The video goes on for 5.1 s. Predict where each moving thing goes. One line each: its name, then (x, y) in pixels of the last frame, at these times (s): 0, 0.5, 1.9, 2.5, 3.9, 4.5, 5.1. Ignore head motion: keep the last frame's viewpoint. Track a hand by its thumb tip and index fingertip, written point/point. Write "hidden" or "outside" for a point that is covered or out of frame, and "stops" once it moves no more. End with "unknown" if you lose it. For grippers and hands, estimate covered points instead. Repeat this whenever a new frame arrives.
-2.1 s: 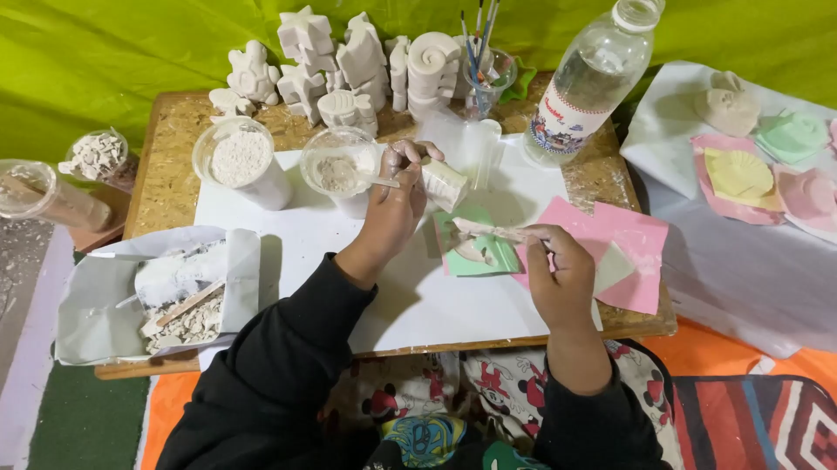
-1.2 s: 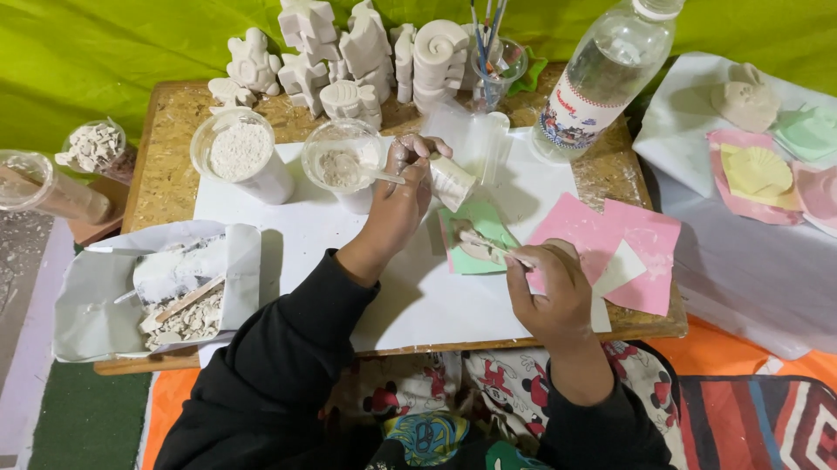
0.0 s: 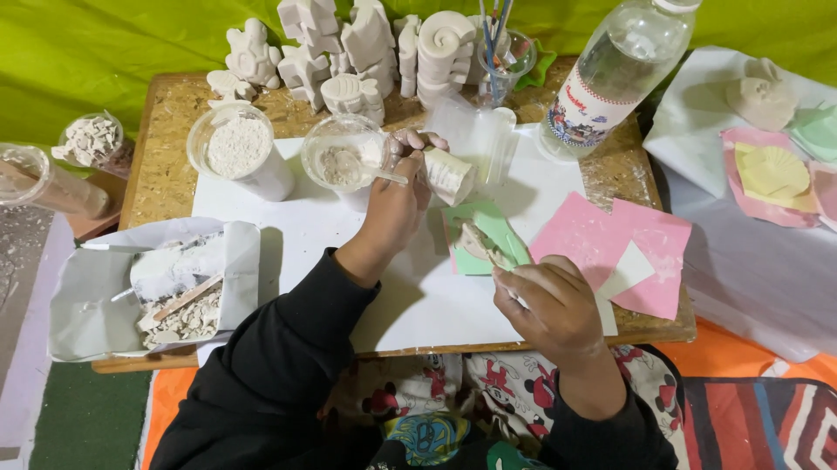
wooden craft stick: (489, 252) (481, 252) (494, 255) (501, 248) (510, 252) (511, 255) (515, 257)
right hand: (499, 270)/(496, 276) (491, 274)/(492, 283) (526, 276)/(517, 271) (533, 263)/(516, 259) (553, 262)/(536, 259) (548, 263)/(532, 261) (548, 267)/(539, 261)

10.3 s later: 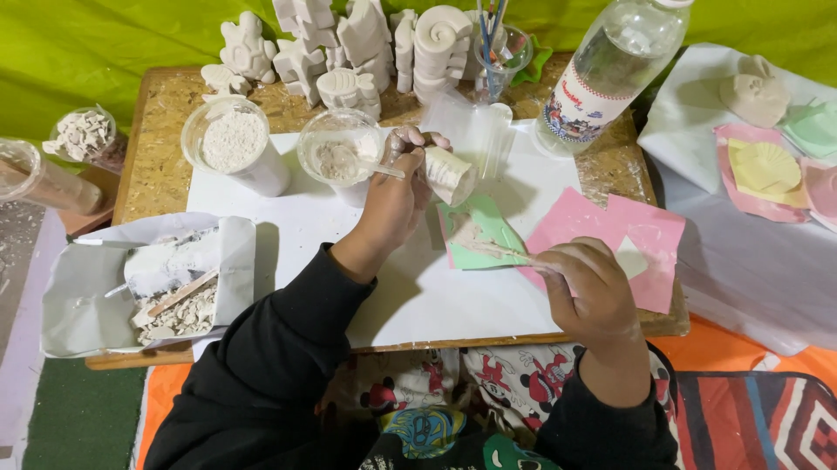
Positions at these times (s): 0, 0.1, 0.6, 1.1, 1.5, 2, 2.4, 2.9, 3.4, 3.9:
small plaster-coated plastic cup: (450, 176) (450, 176) (450, 177) (454, 182) (480, 226) (482, 226) (500, 240) (581, 204) (562, 162) (561, 163)
wooden craft stick: (509, 252) (513, 249) (517, 245) (528, 240) (505, 249) (508, 252) (538, 243) (619, 205) (596, 156) (596, 157)
left hand: (420, 154)/(420, 143) (420, 153)/(418, 144) (421, 155)/(421, 144) (429, 158)/(428, 145) (460, 190)/(471, 179) (466, 184)/(480, 178) (482, 199)/(501, 203) (455, 175)/(460, 174) (443, 194)/(436, 176) (441, 197)/(448, 189)
right hand: (544, 260)/(531, 261) (550, 260)/(538, 261) (551, 258)/(538, 259) (573, 261)/(561, 263) (521, 262)/(511, 264) (527, 259)/(516, 257) (553, 248)/(548, 236) (624, 207)/(623, 201) (593, 158)/(607, 135) (559, 223)/(581, 189)

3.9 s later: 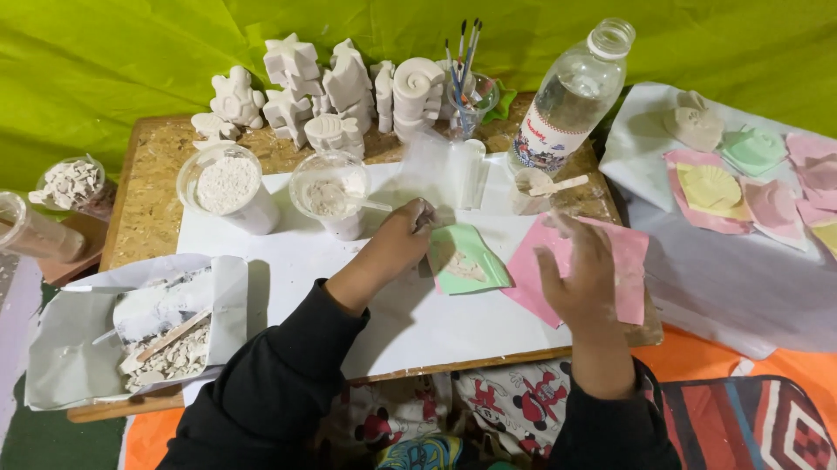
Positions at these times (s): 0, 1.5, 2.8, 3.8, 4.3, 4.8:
left hand: (426, 228)/(432, 220) (428, 229)/(439, 224) (431, 252)/(433, 245) (438, 245)/(439, 247) (442, 242)/(439, 257) (440, 261)/(425, 279)
right hand: (537, 244)/(553, 212) (520, 266)/(512, 267) (523, 257)/(516, 253) (498, 278)/(506, 243) (498, 277)/(516, 244) (503, 268)/(526, 247)

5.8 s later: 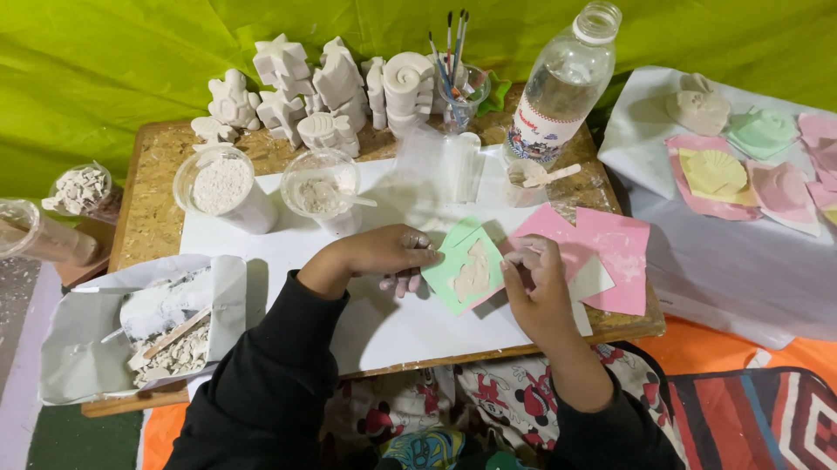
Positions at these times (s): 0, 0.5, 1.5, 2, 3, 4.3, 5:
right hand: (505, 264)/(516, 244) (499, 266)/(514, 243) (503, 262)/(521, 250) (505, 260)/(522, 249) (513, 260)/(535, 253) (498, 260)/(517, 248) (512, 263)/(495, 259)

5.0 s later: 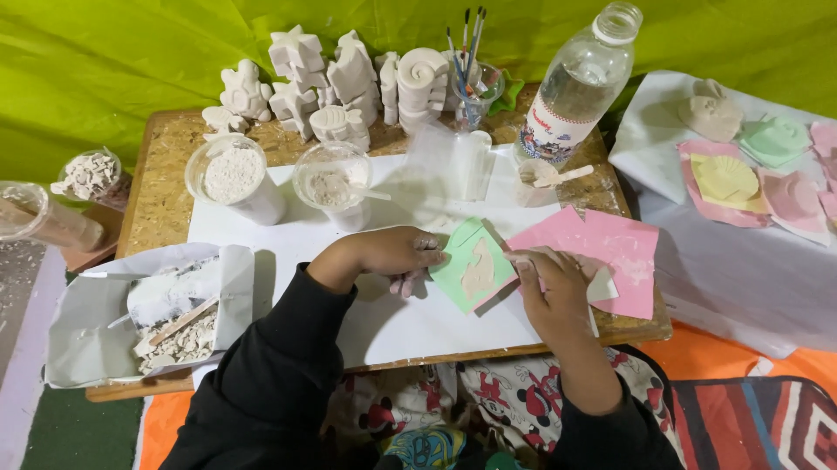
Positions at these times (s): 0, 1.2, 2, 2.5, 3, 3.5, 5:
left hand: (442, 254)/(431, 273) (436, 255)/(425, 275) (436, 254)/(426, 275) (442, 248)/(426, 266) (437, 250)/(423, 270) (430, 248)/(413, 266) (433, 240)/(434, 251)
right hand: (522, 261)/(504, 256) (511, 266)/(491, 238) (510, 261)/(502, 237) (513, 259)/(516, 279) (516, 260)/(522, 283) (515, 258)/(523, 284) (500, 268)/(508, 265)

